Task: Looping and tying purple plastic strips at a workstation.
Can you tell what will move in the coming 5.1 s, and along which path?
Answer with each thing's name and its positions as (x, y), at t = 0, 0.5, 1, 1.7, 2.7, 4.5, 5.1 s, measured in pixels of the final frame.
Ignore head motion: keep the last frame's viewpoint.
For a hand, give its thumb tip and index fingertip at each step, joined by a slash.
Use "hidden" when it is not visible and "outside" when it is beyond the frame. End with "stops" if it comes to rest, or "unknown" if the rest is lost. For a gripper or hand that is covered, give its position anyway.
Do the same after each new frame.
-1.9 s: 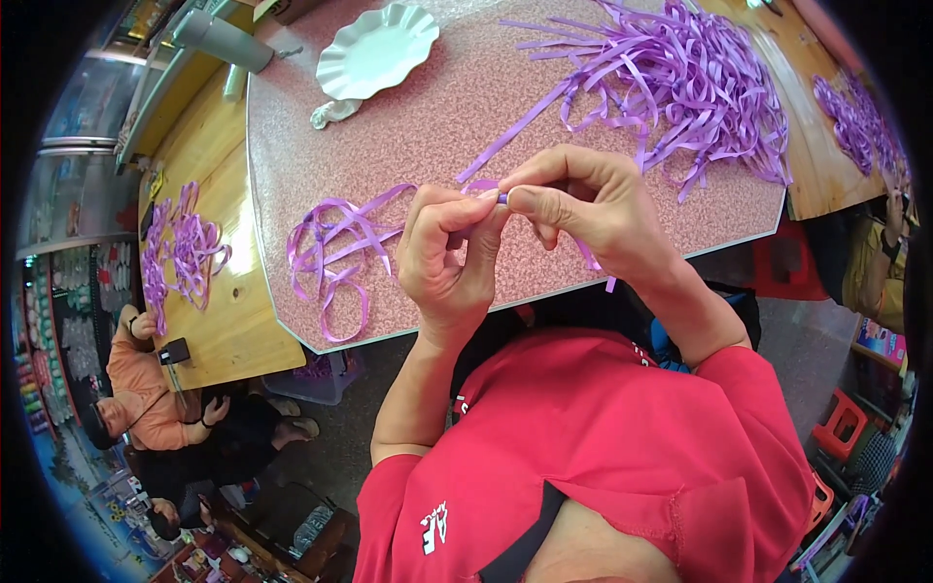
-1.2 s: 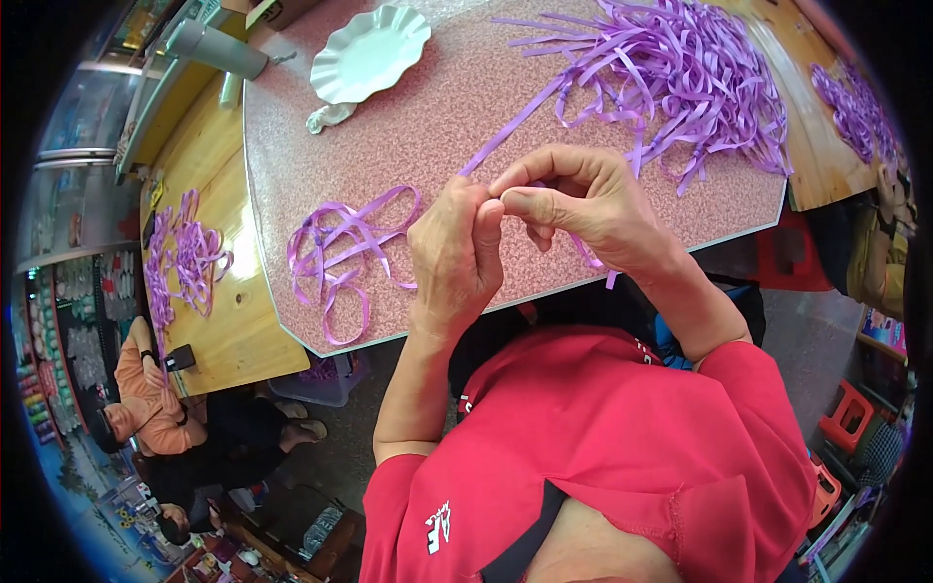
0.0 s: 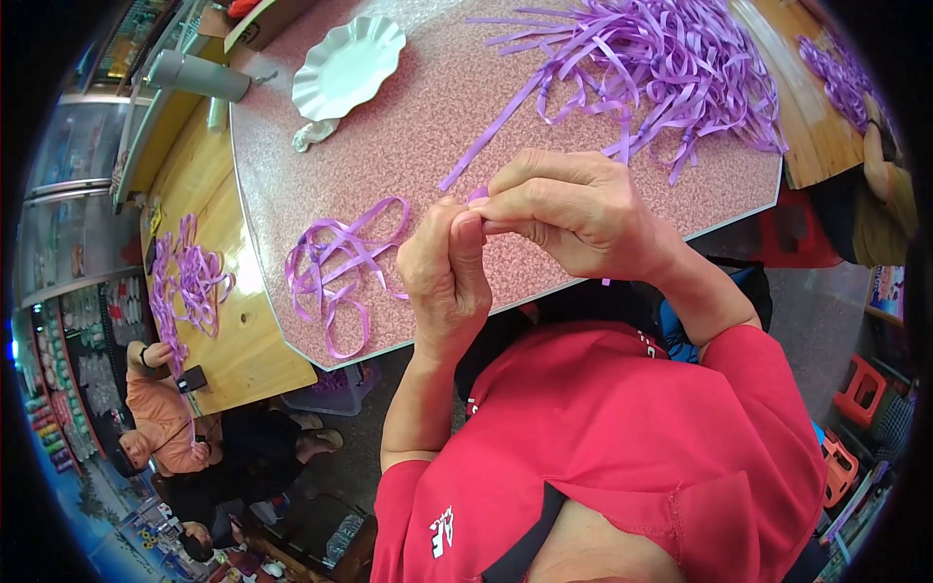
purple plastic strip: (477, 197) (451, 190) (334, 195) (334, 184) stops
purple plastic strip: (496, 125) (496, 125) (496, 125) (456, 160) (440, 109) (415, 187) (439, 190)
left hand: (470, 210)/(479, 221) (413, 194)/(449, 213) (264, 236)/(253, 222) (441, 180)/(437, 175) (434, 119)/(433, 79) (407, 215)/(398, 208) (450, 206)/(436, 201)
right hand: (495, 225)/(486, 212) (497, 201)/(472, 184) (535, 142)/(523, 133) (450, 172)/(442, 151) (449, 97)/(451, 111) (434, 186)/(435, 185) (435, 187)/(447, 203)

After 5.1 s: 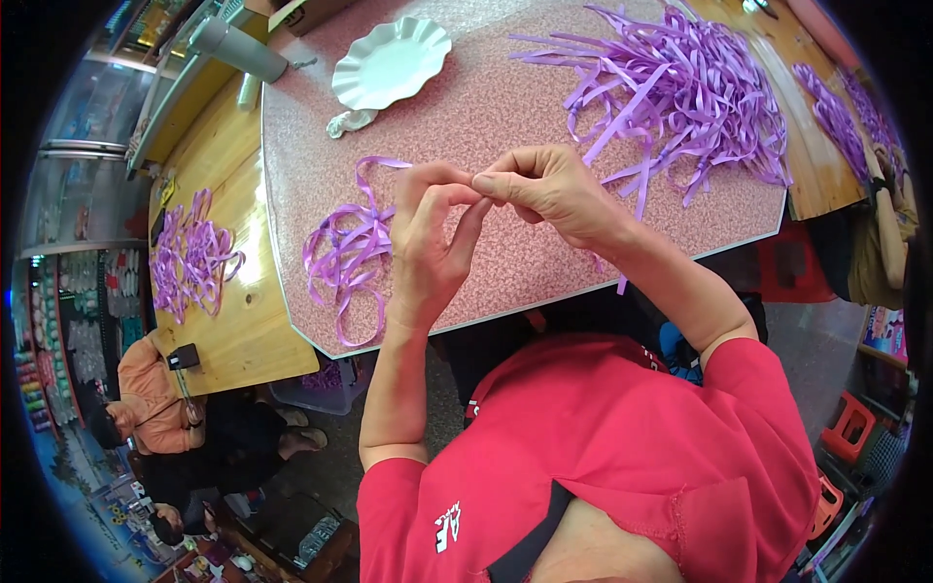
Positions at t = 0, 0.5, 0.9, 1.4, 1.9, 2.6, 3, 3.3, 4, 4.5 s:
purple plastic strip: (478, 185) (472, 196) (476, 179) (485, 174) (485, 170) (484, 169) (490, 158) (485, 167) (486, 171) (496, 173)
left hand: (486, 202)/(474, 195) (449, 184)/(458, 178) (478, 196)/(473, 178) (483, 182)/(475, 183) (488, 177)/(472, 175) (484, 178)/(478, 175) (485, 174)/(475, 175) (489, 180)/(479, 178) stops
right hand: (476, 181)/(483, 199) (486, 201)/(478, 185) (496, 193)/(488, 181) (502, 178)/(498, 172) (493, 171)/(493, 176) (490, 162)/(488, 173) (497, 157)/(495, 170) (493, 169)/(492, 171) (499, 178)/(497, 172) (504, 156)/(497, 172)

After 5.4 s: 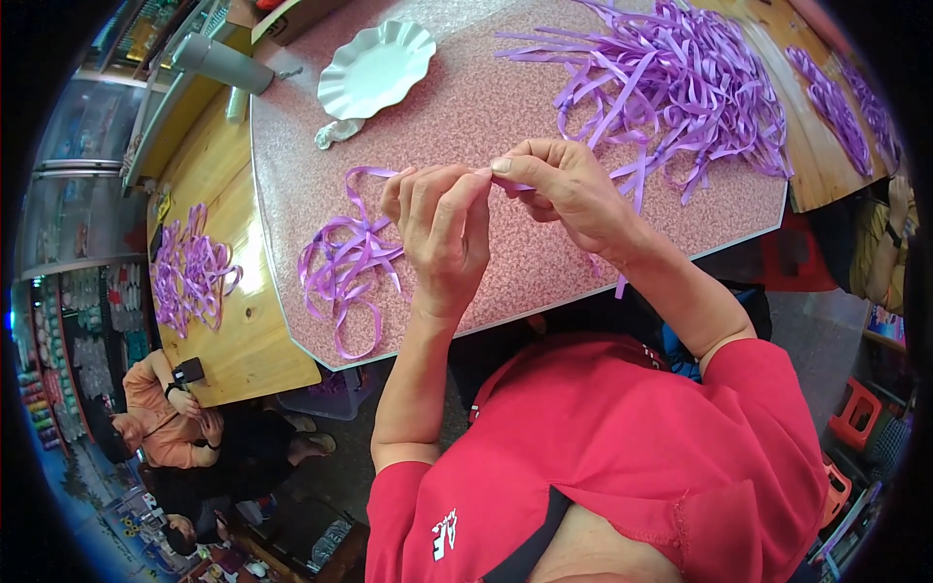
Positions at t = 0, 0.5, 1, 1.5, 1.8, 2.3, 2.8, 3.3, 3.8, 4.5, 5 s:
purple plastic strip: (493, 173) (486, 171) (492, 175) (489, 171) (490, 184) (478, 185) (488, 183) (475, 196) (480, 194) (471, 203) (473, 190)
left hand: (484, 186)/(485, 171) (488, 184)/(476, 180) (480, 187)/(470, 180) (465, 181)/(458, 168) (473, 186)/(446, 153) (434, 188)/(418, 156) (472, 183)/(482, 198) (469, 219)/(463, 208) (484, 216)/(481, 211) (449, 197)/(460, 190) (475, 203)/(467, 193)
right hand: (499, 161)/(496, 176) (499, 173)/(496, 175) (501, 167)/(492, 173) (506, 171)/(495, 166) (511, 181)/(499, 170) (489, 183)/(490, 179) (504, 184)/(492, 172) (491, 183)/(487, 178) (483, 189)/(491, 208) (483, 204)/(480, 195) (492, 202)/(481, 192)

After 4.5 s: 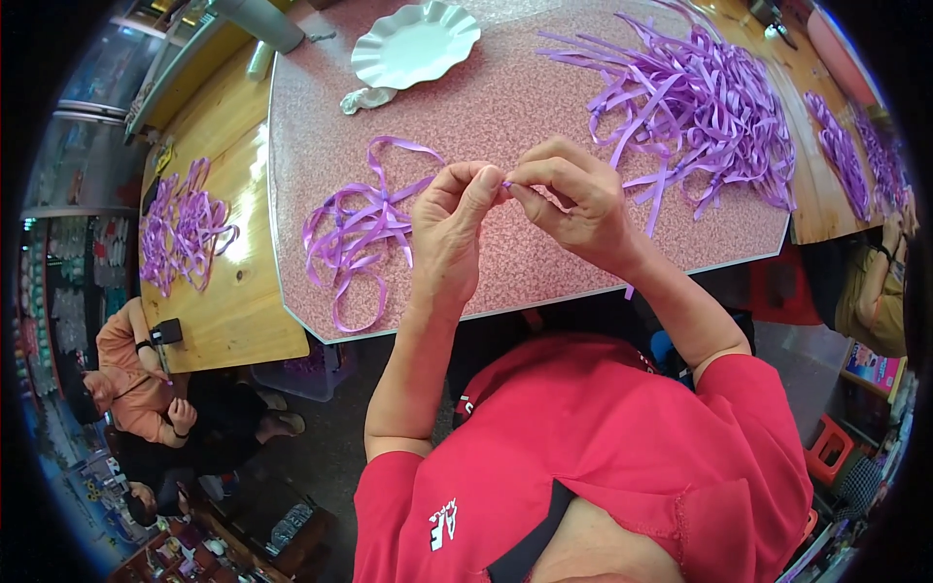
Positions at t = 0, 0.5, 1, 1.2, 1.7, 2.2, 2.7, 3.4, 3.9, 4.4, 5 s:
purple plastic strip: (506, 184) (507, 173) (512, 177) (516, 170) (516, 171) (519, 166) (517, 171) (531, 174) (535, 180) (540, 192) (503, 258)
left hand: (486, 174)/(495, 170) (506, 186)/(499, 175) (512, 184)/(500, 179) (514, 179)/(500, 169) (509, 177)/(508, 170) (507, 176)/(502, 161) (513, 184)/(501, 178) (527, 185)/(516, 180) (522, 183)/(525, 182) (535, 198)/(535, 177) (491, 257)/(494, 244)
right hand: (518, 186)/(517, 177) (525, 186)/(518, 175) (524, 179)/(525, 176) (525, 169)/(524, 179) (522, 166)/(520, 178) (526, 158)/(520, 174) (526, 176)/(517, 166) (546, 184)/(536, 171) (548, 192)/(540, 175) (556, 191)/(555, 184) (530, 274)/(531, 261)

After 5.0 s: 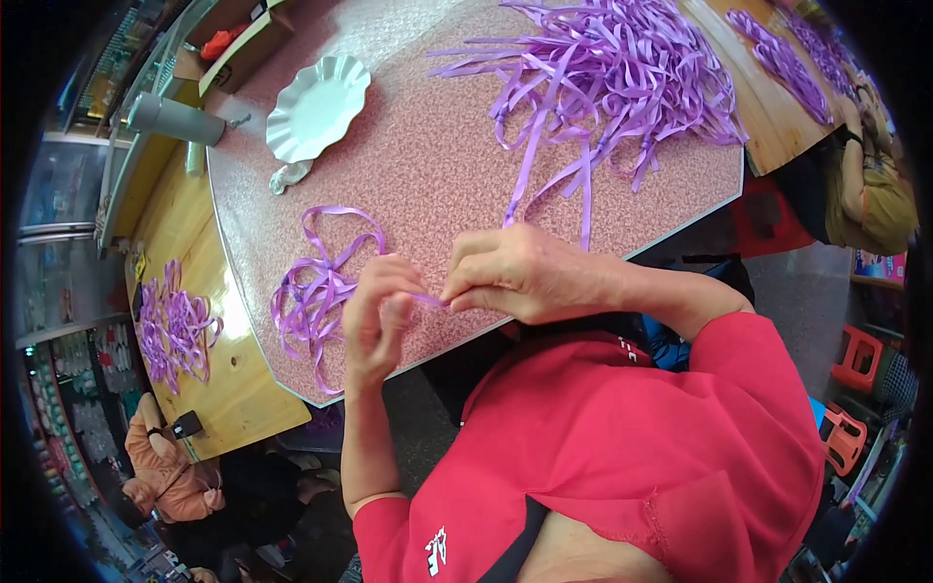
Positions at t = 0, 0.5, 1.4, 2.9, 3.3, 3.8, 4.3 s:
purple plastic strip: (434, 300) (479, 201) (434, 232) (424, 238) (421, 248) (419, 241) (427, 235)
left hand: (427, 301)/(427, 287) (441, 257)/(439, 233) (417, 251)/(424, 250) (417, 248)/(418, 232) (420, 250)/(419, 256) (406, 236)/(424, 247) (426, 254)/(420, 247)
right hand: (462, 310)/(458, 297) (595, 112)/(556, 99) (450, 220)/(419, 186) (437, 246)/(432, 239) (436, 252)/(427, 245) (431, 248)/(421, 239) (437, 233)/(424, 222)

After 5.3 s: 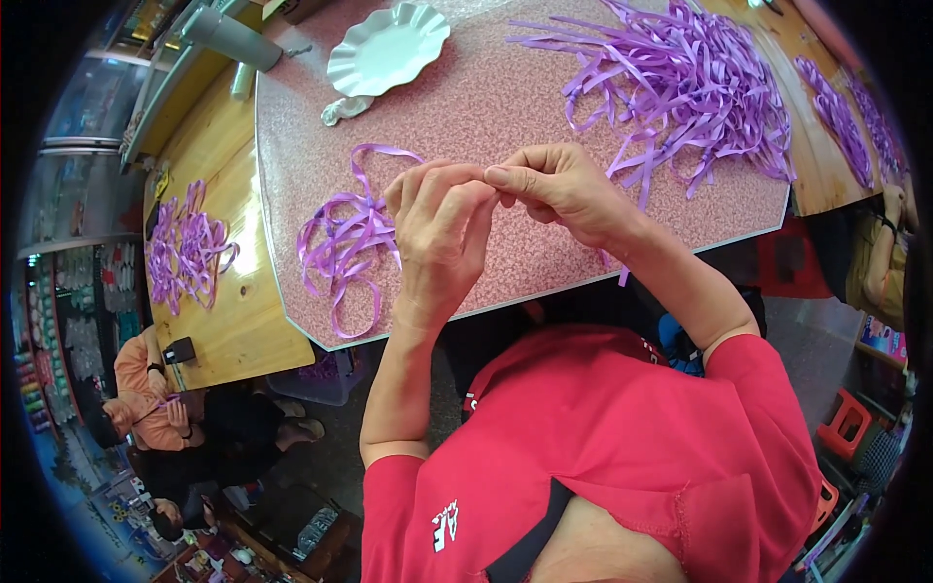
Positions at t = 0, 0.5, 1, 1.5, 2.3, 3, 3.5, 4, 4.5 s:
purple plastic strip: (488, 181) (480, 183) (481, 181) (485, 178) (482, 176) (486, 171) (484, 183) (497, 184) (511, 189)
left hand: (490, 196)/(494, 189) (456, 175)/(465, 169) (477, 192)/(472, 179) (488, 185)/(476, 182) (480, 187)/(470, 183) (473, 183)/(473, 169) (480, 192)/(471, 185) (489, 195)/(479, 192) (499, 197)/(494, 187)
right hand: (495, 171)/(493, 190) (493, 189)/(489, 175) (500, 191)/(494, 177) (496, 179)/(495, 181) (495, 176)/(486, 182) (498, 163)/(489, 171) (502, 188)/(492, 175) (510, 191)/(502, 180) (517, 200)/(507, 182)

